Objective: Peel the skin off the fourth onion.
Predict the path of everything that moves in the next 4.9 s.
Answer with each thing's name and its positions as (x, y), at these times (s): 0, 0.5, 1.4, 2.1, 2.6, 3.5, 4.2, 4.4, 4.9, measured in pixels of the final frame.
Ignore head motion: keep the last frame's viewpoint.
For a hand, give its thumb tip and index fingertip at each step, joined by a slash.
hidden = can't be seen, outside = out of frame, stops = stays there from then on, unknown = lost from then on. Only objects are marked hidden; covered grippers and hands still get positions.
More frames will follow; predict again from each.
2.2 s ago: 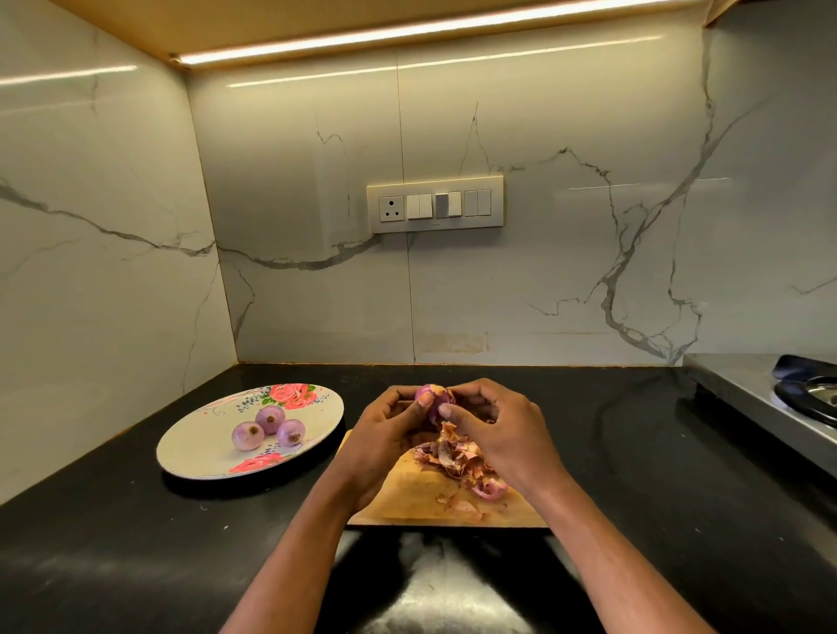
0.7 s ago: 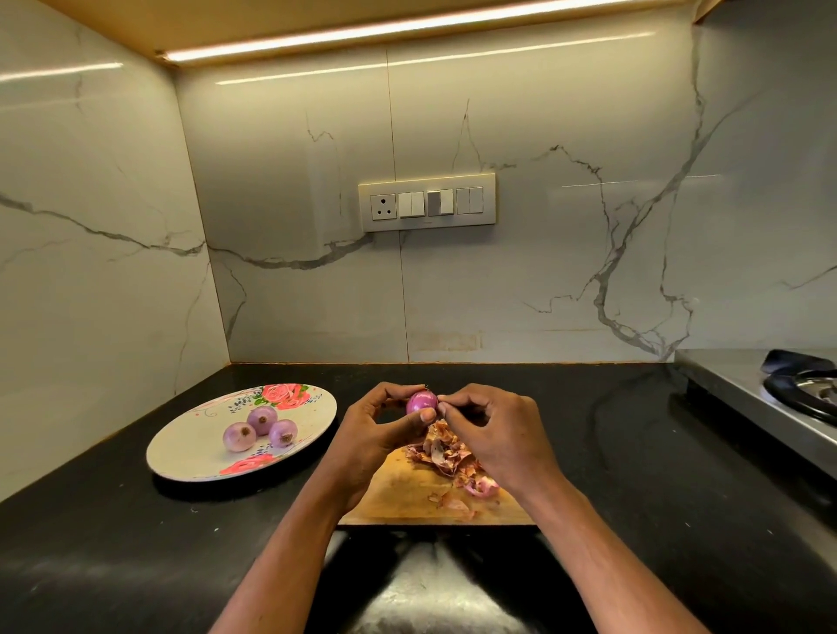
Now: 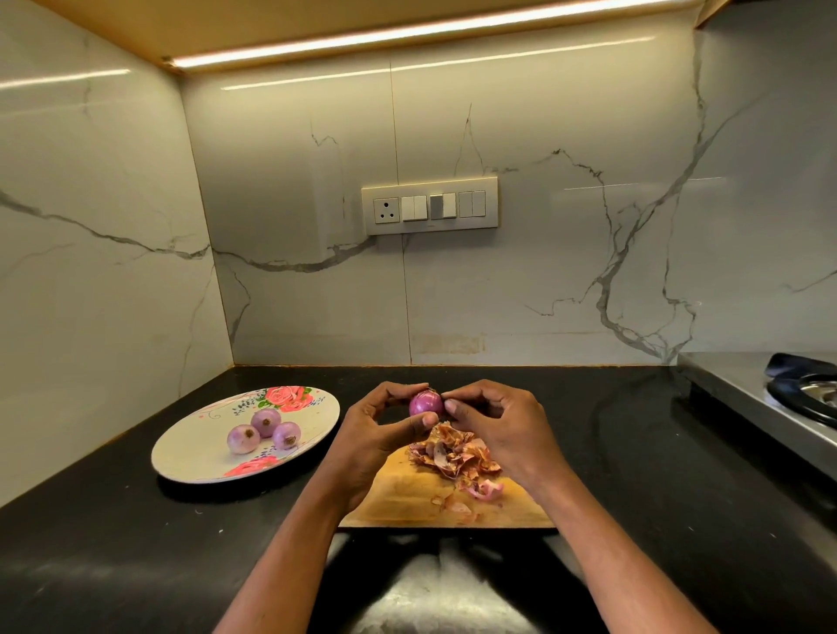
left hand: (438, 421)/(431, 390) (425, 409)/(429, 384) (430, 415)/(433, 390) (432, 418)/(435, 393) (430, 412)/(432, 387) (408, 400)/(425, 389) (422, 399)/(427, 399) (423, 404)/(424, 400) (423, 405)/(427, 407)

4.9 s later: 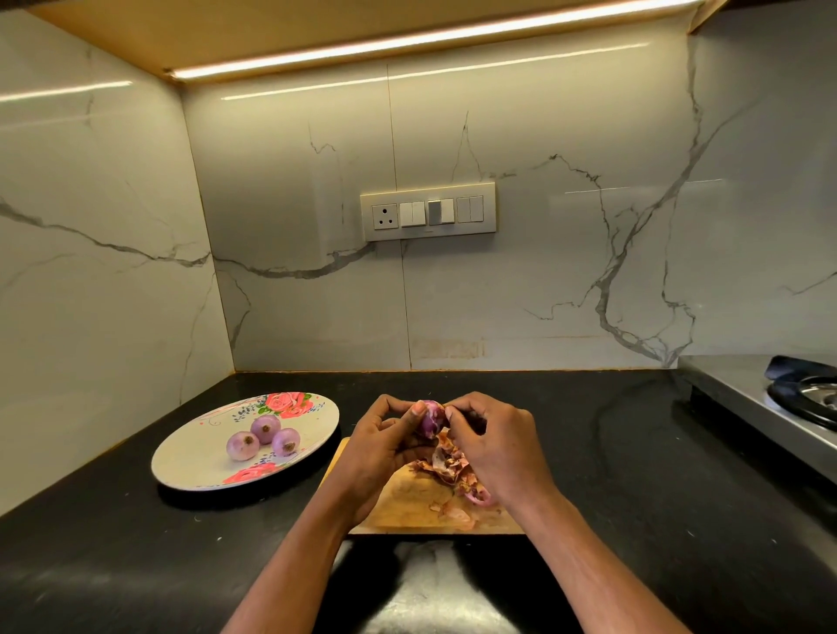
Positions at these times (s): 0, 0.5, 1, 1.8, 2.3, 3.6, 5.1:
left hand: (421, 411)/(425, 413) (418, 408)/(426, 402) (414, 411)/(429, 399) (434, 418)/(426, 391) (432, 419)/(423, 391) (437, 425)/(432, 400) (415, 406)/(430, 400)
right hand: (448, 409)/(442, 407) (442, 406)/(444, 404) (469, 413)/(463, 399) (443, 410)/(439, 400) (451, 404)/(443, 397) (444, 415)/(444, 410) (443, 404)/(443, 399)

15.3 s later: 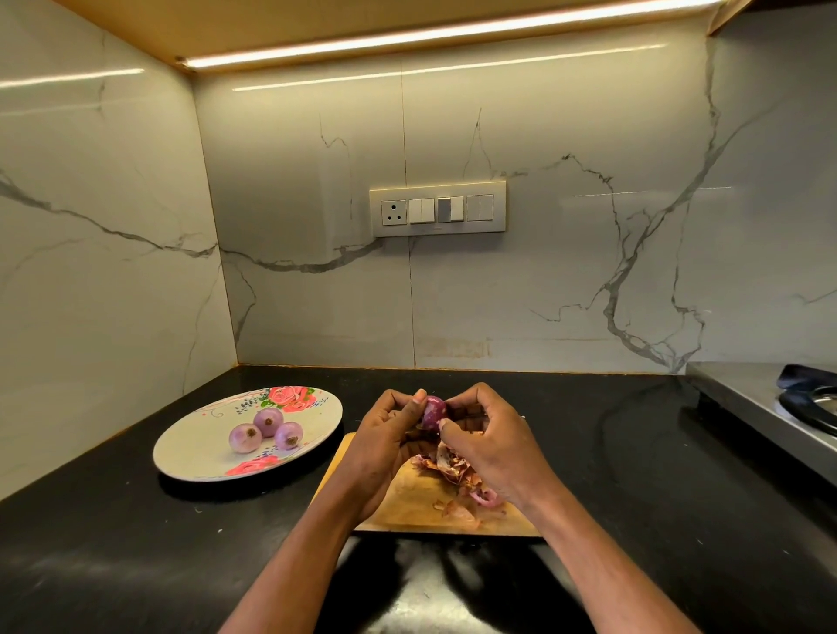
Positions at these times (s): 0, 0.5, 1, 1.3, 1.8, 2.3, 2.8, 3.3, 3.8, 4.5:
left hand: (424, 396)/(431, 408) (431, 402)/(434, 408) (421, 394)/(431, 408) (421, 397)/(434, 399) (424, 398)/(434, 395) (416, 396)/(432, 393) (411, 391)/(430, 385) (424, 399)/(432, 386) (428, 399)/(435, 387) (411, 388)/(444, 403)
right hand: (434, 417)/(444, 406) (430, 412)/(445, 406) (444, 415)/(447, 402) (440, 405)/(446, 403) (441, 408)/(449, 411) (446, 401)/(447, 390) (453, 400)/(447, 393) (443, 407)/(441, 392) (452, 404)/(449, 402) (426, 433)/(433, 402)

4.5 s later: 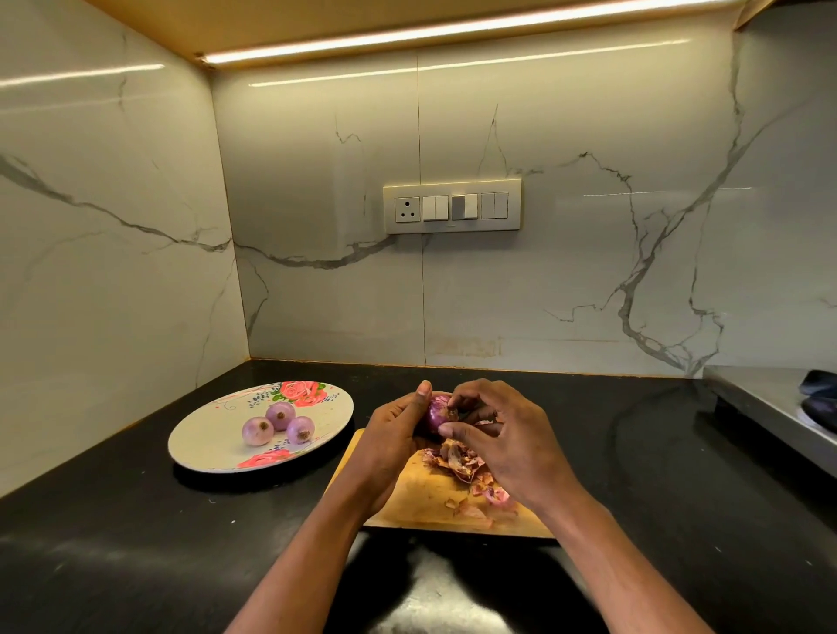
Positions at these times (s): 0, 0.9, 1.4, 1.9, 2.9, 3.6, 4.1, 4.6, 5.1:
left hand: (424, 386)/(457, 401) (428, 391)/(462, 422) (424, 388)/(455, 424) (433, 398)/(449, 393) (441, 396)/(453, 417) (426, 385)/(450, 415) (432, 393)/(449, 436) (428, 389)/(444, 438) (417, 393)/(437, 434)
right hand: (440, 431)/(447, 400) (434, 436)/(446, 410) (435, 431)/(448, 411) (447, 412)/(461, 391) (440, 438)/(454, 420) (438, 436)/(442, 401) (439, 441)/(454, 434) (435, 441)/(436, 415) (434, 436)/(450, 431)

